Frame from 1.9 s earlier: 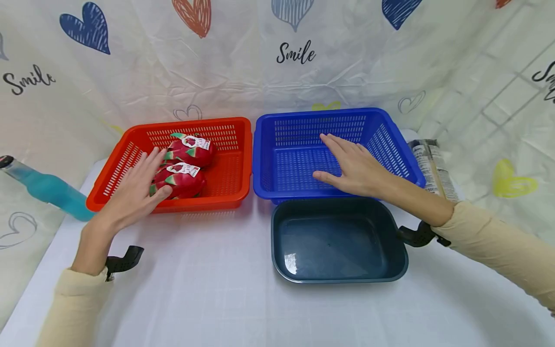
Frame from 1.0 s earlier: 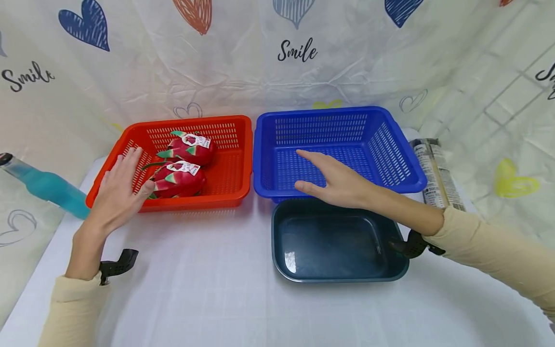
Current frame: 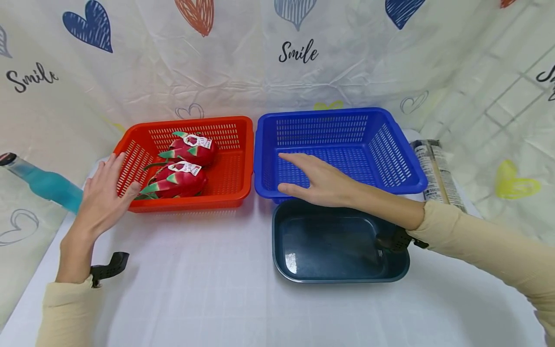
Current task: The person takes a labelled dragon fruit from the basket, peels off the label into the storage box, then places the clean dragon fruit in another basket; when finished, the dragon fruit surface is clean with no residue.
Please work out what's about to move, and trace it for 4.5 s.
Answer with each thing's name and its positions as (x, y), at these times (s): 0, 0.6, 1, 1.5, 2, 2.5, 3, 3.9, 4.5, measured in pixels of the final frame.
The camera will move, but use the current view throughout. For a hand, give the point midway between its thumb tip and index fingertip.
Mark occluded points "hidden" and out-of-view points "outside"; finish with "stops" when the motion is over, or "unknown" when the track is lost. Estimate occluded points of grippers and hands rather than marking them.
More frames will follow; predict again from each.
left hand: (136, 167) (124, 173) (120, 174) (115, 177) (115, 178) (115, 183) stops

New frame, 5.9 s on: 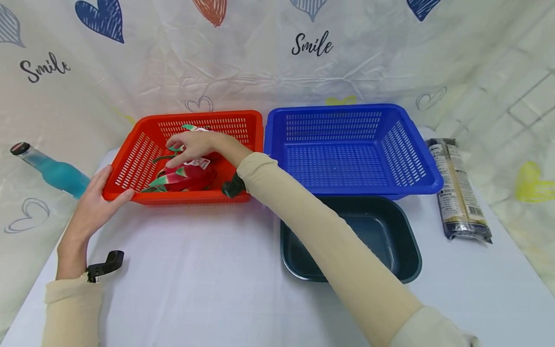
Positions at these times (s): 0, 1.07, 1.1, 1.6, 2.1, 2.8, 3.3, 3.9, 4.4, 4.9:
red dragon fruit: (188, 175) (188, 175) (188, 175) (189, 175) (188, 176) (186, 172) (184, 165) (180, 171) (178, 179) (179, 187)
white and red fruit label: (196, 163) (196, 163) (196, 163) (196, 164) (196, 166) (178, 156) (179, 147) (181, 154) (181, 162) (181, 170)
right hand: (173, 156) (177, 168) (177, 168) (178, 171) (175, 175) (172, 168) (169, 157) (170, 164) (167, 172) (166, 180)

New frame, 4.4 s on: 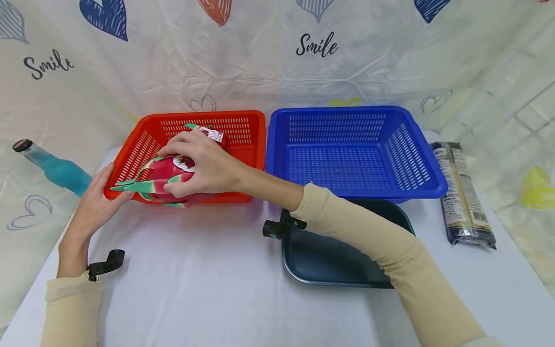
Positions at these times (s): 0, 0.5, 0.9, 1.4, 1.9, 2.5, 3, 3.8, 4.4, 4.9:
red dragon fruit: (180, 179) (181, 188) (185, 200) (189, 230) (203, 238) (210, 240) (210, 240) (210, 238) (212, 235) (217, 236)
white and red fruit label: (184, 163) (183, 171) (187, 182) (193, 214) (205, 224) (210, 226) (210, 228) (213, 227) (224, 222) (226, 226)
left hand: (130, 175) (129, 174) (129, 174) (131, 175) (128, 175) (128, 175) (128, 175) (162, 198) (213, 236) (217, 236)
right hand: (168, 172) (168, 180) (172, 191) (179, 225) (193, 233) (199, 235) (199, 238) (203, 231) (221, 232) (234, 233)

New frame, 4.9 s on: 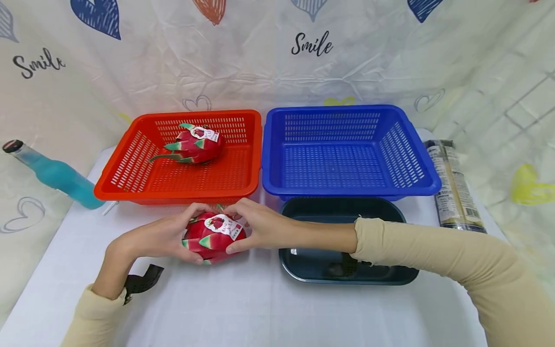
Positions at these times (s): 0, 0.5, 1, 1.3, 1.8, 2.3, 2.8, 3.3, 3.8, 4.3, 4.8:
red dragon fruit: (213, 236) (216, 237) (219, 239) (221, 239) (221, 240) stops
white and red fruit label: (223, 226) (224, 226) (226, 226) (228, 226) (228, 228) (229, 231) (229, 233) stops
left hand: (214, 236) (215, 239) (221, 237) (223, 234) (224, 237) (224, 237) (225, 241) stops
right hand: (231, 233) (226, 232) (228, 232) (231, 232) (232, 234) (234, 223) stops

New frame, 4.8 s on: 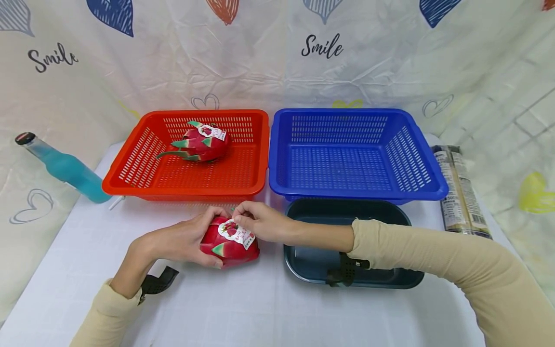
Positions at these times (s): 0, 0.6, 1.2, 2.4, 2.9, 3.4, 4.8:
white and red fruit label: (237, 233) (237, 234) (238, 237) (291, 238) (307, 233) (312, 241) (308, 237)
right hand: (241, 222) (241, 222) (242, 225) (289, 227) (305, 224) (311, 233) (311, 233)

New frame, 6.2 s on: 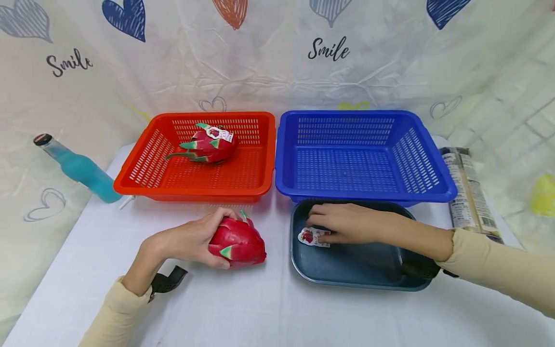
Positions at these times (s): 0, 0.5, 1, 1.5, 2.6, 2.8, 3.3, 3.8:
red dragon fruit: (236, 242) (235, 242) (236, 242) (235, 242) (237, 240) (235, 236) (250, 227) (262, 217)
left hand: (240, 245) (240, 245) (240, 245) (241, 245) (240, 243) (238, 240) (251, 230) (263, 220)
right hand: (320, 236) (368, 192) (415, 166) (439, 166) unknown

